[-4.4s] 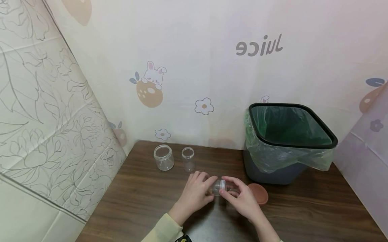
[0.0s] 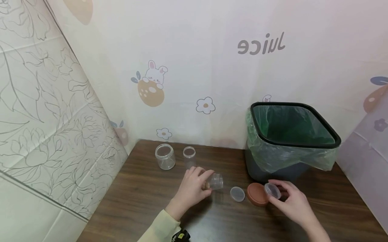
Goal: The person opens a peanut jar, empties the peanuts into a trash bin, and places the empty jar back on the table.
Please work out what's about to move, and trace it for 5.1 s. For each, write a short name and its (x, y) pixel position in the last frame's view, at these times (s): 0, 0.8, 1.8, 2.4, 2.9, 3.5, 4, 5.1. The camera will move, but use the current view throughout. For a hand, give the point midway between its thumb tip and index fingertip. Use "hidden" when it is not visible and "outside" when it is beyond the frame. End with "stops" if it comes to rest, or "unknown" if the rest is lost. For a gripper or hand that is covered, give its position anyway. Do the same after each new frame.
small clear plastic jar: (212, 182) (211, 182) (211, 181) (210, 180) (208, 173) (207, 161) (213, 127) (251, 109)
clear round jar lid: (272, 191) (281, 198) stops
dark trash bin with green liner: (289, 144) (289, 144) (289, 144) (289, 144) (289, 144) (287, 144) (275, 144) (276, 144)
peanuts: hidden hidden hidden hidden hidden (200, 165) (206, 132) (251, 114)
left hand: (219, 182) (219, 182) (219, 181) (216, 180) (215, 174) (214, 160) (221, 126) (258, 107)
right hand: (274, 190) (284, 198) (291, 191) (343, 165) (339, 134) (328, 132) (315, 131) (315, 132)

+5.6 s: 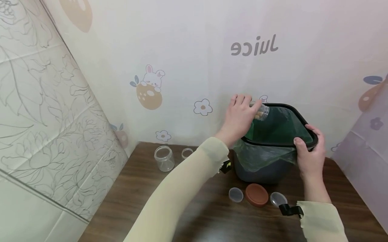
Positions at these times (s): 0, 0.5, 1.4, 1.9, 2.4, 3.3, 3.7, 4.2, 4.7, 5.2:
small clear plastic jar: (258, 111) (262, 115) (265, 116) (265, 118) (265, 119) (261, 115) (259, 112) (250, 107) (214, 132) (215, 159)
peanuts: (258, 116) (263, 120) (268, 126) (267, 133) hidden hidden hidden hidden hidden hidden
left hand: (264, 106) (268, 112) (270, 112) (272, 113) (273, 114) (266, 111) (265, 108) (256, 105) (225, 131) (222, 157)

